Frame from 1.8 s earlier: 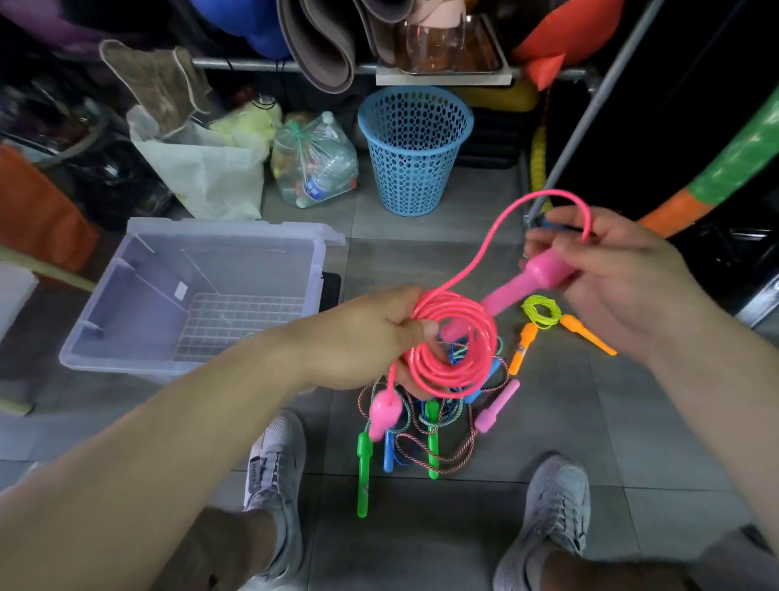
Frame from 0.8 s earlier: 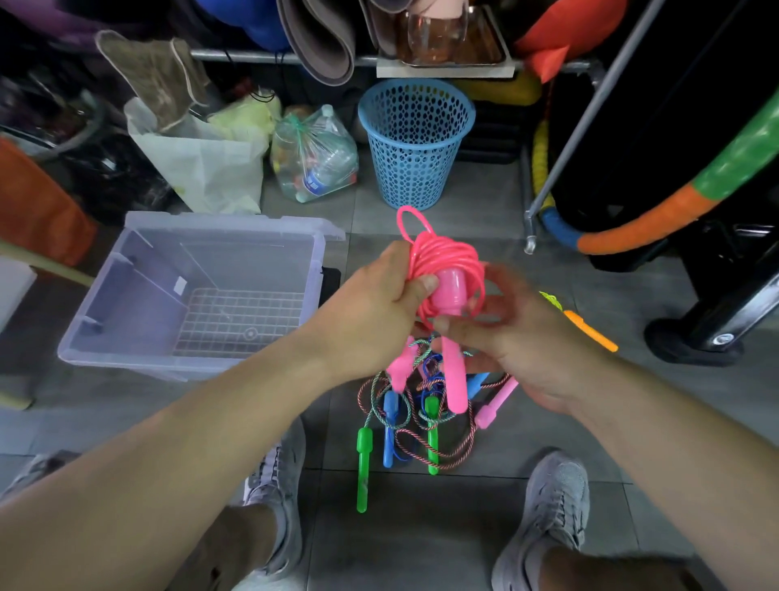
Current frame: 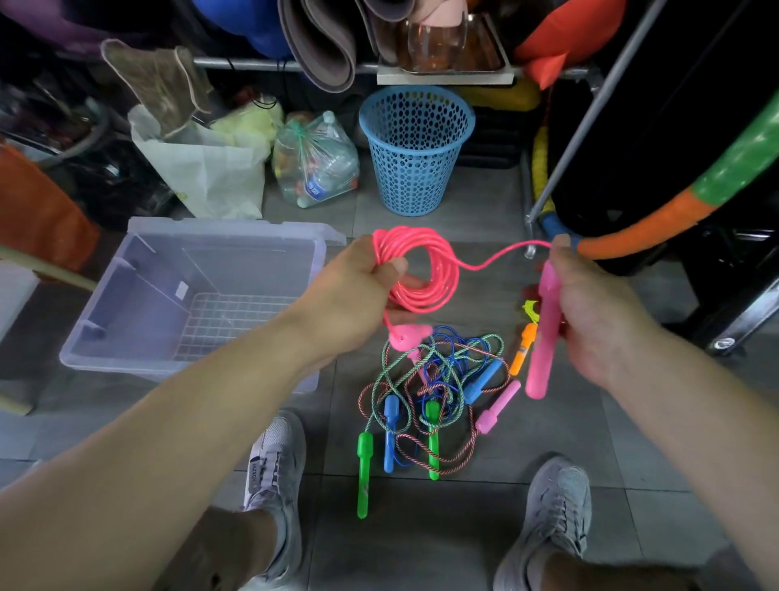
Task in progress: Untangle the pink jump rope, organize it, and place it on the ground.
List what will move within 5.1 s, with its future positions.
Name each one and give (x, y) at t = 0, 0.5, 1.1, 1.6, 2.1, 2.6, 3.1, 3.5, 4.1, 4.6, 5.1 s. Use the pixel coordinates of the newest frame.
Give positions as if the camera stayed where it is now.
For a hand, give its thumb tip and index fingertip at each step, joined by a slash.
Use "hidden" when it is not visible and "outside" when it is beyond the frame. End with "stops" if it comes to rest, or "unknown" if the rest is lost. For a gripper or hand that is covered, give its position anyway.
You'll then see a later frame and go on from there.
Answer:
pink jump rope: (417, 271) (442, 297) (462, 315) (456, 296) (432, 281) (364, 238) (423, 264) (447, 301) (470, 301) (489, 300) (479, 306)
left hand: (399, 260)/(413, 256) (424, 287)/(447, 280) (444, 300)/(466, 297) (442, 286)/(437, 287) (416, 265)/(405, 271) (349, 227)/(369, 227) (406, 251)/(423, 245) (442, 288)/(454, 276) (401, 297)/(417, 296) (386, 343)/(388, 310) (396, 242)/(374, 235)
right hand: (555, 226)/(538, 260) (538, 234)/(528, 254) (488, 259)/(466, 271) (436, 338)/(430, 290) (454, 298)/(468, 277) (477, 359)/(451, 309) (441, 383)/(458, 288) (460, 278)/(448, 285) (480, 281)/(494, 302) (497, 280)/(512, 298) (485, 279)/(482, 295)

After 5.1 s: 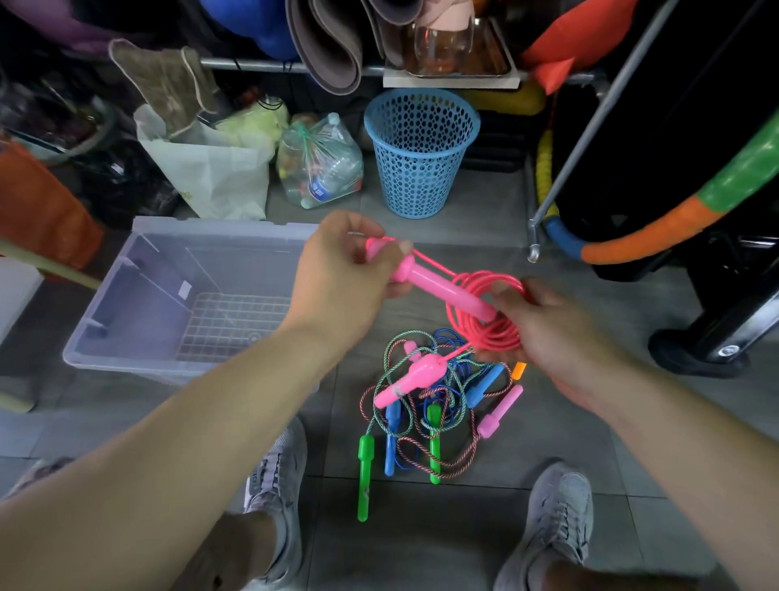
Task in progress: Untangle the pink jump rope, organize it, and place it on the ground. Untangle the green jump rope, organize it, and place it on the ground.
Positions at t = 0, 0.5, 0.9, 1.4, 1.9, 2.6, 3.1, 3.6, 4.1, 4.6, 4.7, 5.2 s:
pink jump rope: (484, 311) (476, 321) (461, 307) (456, 319) (451, 311) (508, 286) (495, 311) (509, 307) (578, 347) (577, 358) (571, 357) (569, 357)
left hand: (403, 246)/(381, 239) (490, 328)/(496, 294) (493, 317)/(448, 268) (482, 314)/(457, 276) (472, 319)/(451, 227) (437, 322)/(425, 341) (485, 355)/(493, 335) (502, 314)/(514, 308) (589, 348)/(589, 360) (582, 358)/(575, 364) (574, 355)/(568, 362) (563, 358)/(559, 364)
right hand: (491, 284)/(488, 300) (477, 294)/(459, 296) (475, 286)/(445, 287) (468, 293)/(434, 301) (471, 295)/(440, 298) (517, 260)/(515, 264) (496, 279)/(490, 265) (504, 283)/(523, 252) (589, 352)/(581, 354) (591, 352)/(591, 353) (583, 348)/(586, 349) (579, 355)/(580, 345)

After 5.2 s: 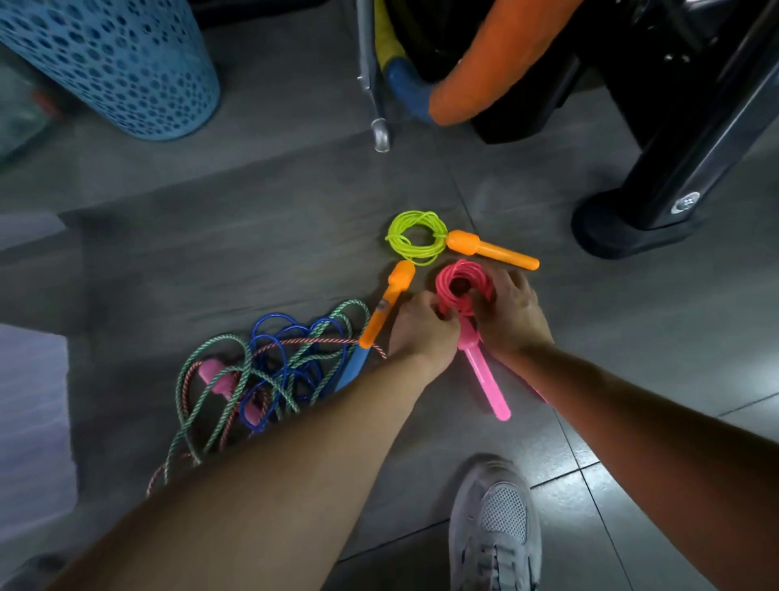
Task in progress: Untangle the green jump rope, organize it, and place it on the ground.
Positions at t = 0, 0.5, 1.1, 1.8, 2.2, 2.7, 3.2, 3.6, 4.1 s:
pink jump rope: (465, 290) (474, 312) stops
green braided jump rope: (237, 384) (237, 384) (237, 431) (189, 463) outside hidden hidden hidden hidden
left hand: (449, 305)/(447, 315) (272, 357)/(273, 352) (205, 461)/(201, 444) (126, 499)/(113, 491) unknown
right hand: (472, 290)/(473, 269) (395, 403)/(387, 385) (261, 415)/(267, 378) (192, 482)/(159, 420) outside unknown

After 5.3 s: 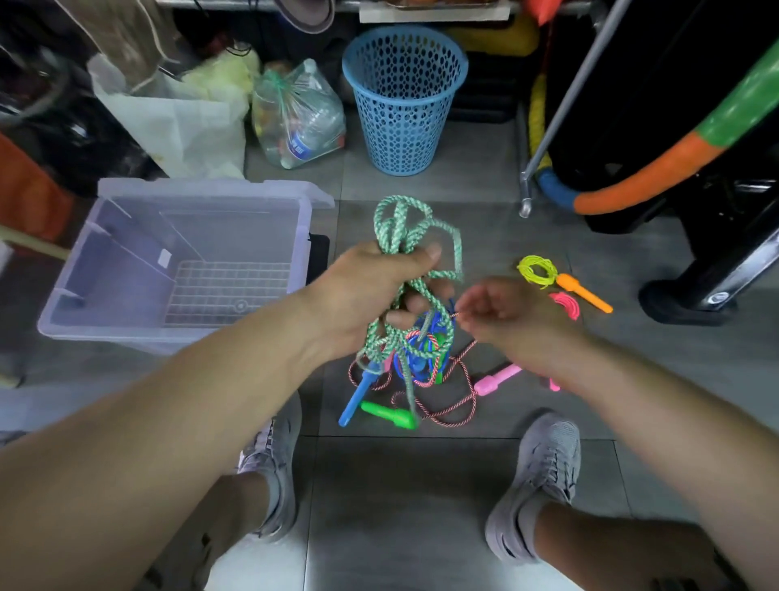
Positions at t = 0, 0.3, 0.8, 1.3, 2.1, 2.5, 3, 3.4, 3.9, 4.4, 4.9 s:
green braided jump rope: (408, 268) (416, 266) (384, 274) (380, 261) (343, 264) (389, 323) (362, 259) (383, 264) (373, 260) (399, 330) (443, 311)
blue jump rope: (420, 347) (419, 351) (421, 336) (427, 319) (441, 320) (439, 310) (434, 333) (387, 350) stops
striped jump rope with light pink handles: (438, 388) (430, 391) (437, 379) (442, 372) (443, 379) (439, 379) (440, 380) (426, 371) stops
left hand: (437, 254)/(432, 264) (447, 239)/(432, 254) (424, 305)/(410, 299) (408, 299)/(399, 287) (374, 231)/(364, 234) (429, 362)/(418, 346) (387, 224)/(395, 229) (384, 205)/(387, 228) (401, 250)/(404, 258) (448, 321)/(413, 297) (443, 297)/(458, 304)
right hand: (462, 319)/(458, 309) (415, 367)/(412, 324) (440, 297)/(434, 314) (454, 304)/(441, 297) (461, 305)/(457, 309) (475, 290)/(453, 291) (461, 343)/(469, 327) (425, 319)/(428, 321) (458, 281)/(453, 292) (464, 267)/(452, 283) (459, 265)/(481, 216)

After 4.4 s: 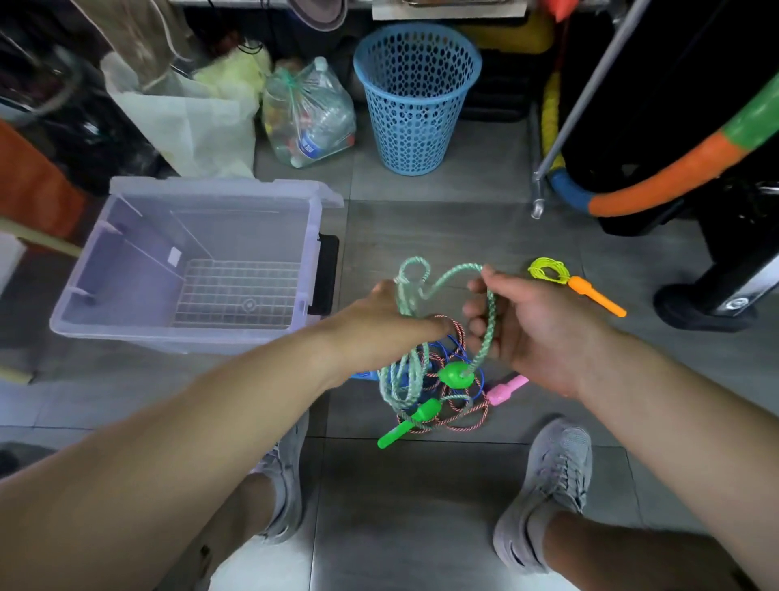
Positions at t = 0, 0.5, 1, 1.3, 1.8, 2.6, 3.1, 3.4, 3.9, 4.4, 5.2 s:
green braided jump rope: (411, 335) (457, 317) (432, 261) (423, 252) (431, 311) (422, 263) (397, 260) (456, 312) (459, 264) (457, 291) (433, 279)
left hand: (463, 328)/(425, 302) (458, 303)/(473, 310) (402, 176)/(453, 174) (416, 208)/(443, 220) (441, 281)/(466, 276) (422, 204)/(469, 193) (402, 216)/(415, 185) (470, 301)/(503, 294) (463, 226)/(504, 207) (476, 300)/(481, 300) (451, 218)/(487, 231)
right hand: (479, 272)/(467, 288) (474, 270)/(497, 220) (481, 323)/(496, 347) (484, 292)/(481, 294) (463, 311)/(442, 298) (480, 280)/(469, 311) (446, 386)/(451, 395) (530, 234)/(536, 249) (478, 292)/(472, 318) (506, 330)/(532, 351) (465, 289)/(467, 326)

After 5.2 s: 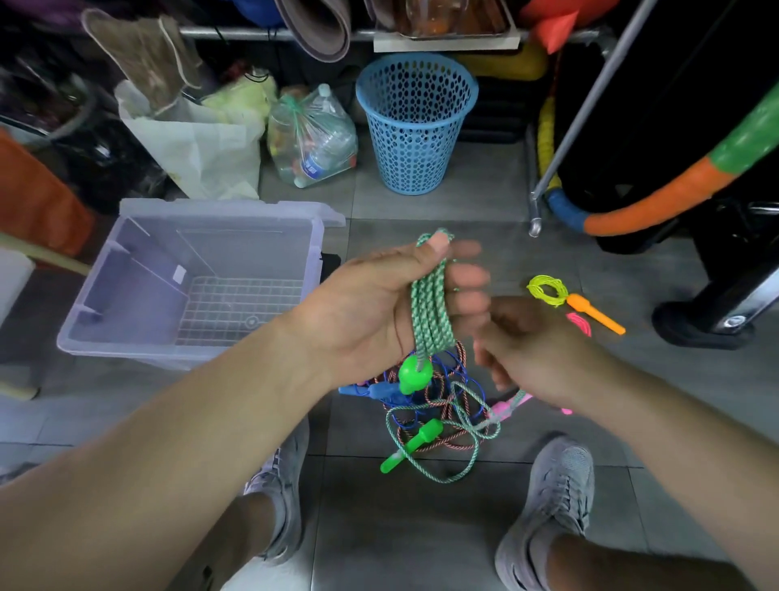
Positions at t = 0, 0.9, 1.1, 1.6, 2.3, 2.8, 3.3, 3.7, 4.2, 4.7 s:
green braided jump rope: (431, 302) (444, 312) (420, 263) (446, 341) (420, 266) (450, 341) (414, 259) (453, 308) (452, 317) (435, 305)
left hand: (447, 246)/(482, 257) (472, 286)/(510, 289) (419, 203)/(446, 200) (475, 315)/(485, 326) (384, 189)/(435, 210) (478, 330)/(485, 333) (396, 197)/(436, 209) (482, 294)/(477, 325) (454, 253)/(507, 306) (442, 254)/(459, 265)
right hand: (462, 311)/(464, 348) (505, 274)/(497, 287) (460, 336)/(474, 361) (488, 296)/(499, 312) (439, 360)/(479, 384) (518, 250)/(530, 276) (453, 335)/(458, 367) (471, 355)/(480, 379) (504, 267)/(506, 269) (472, 307)/(466, 339)

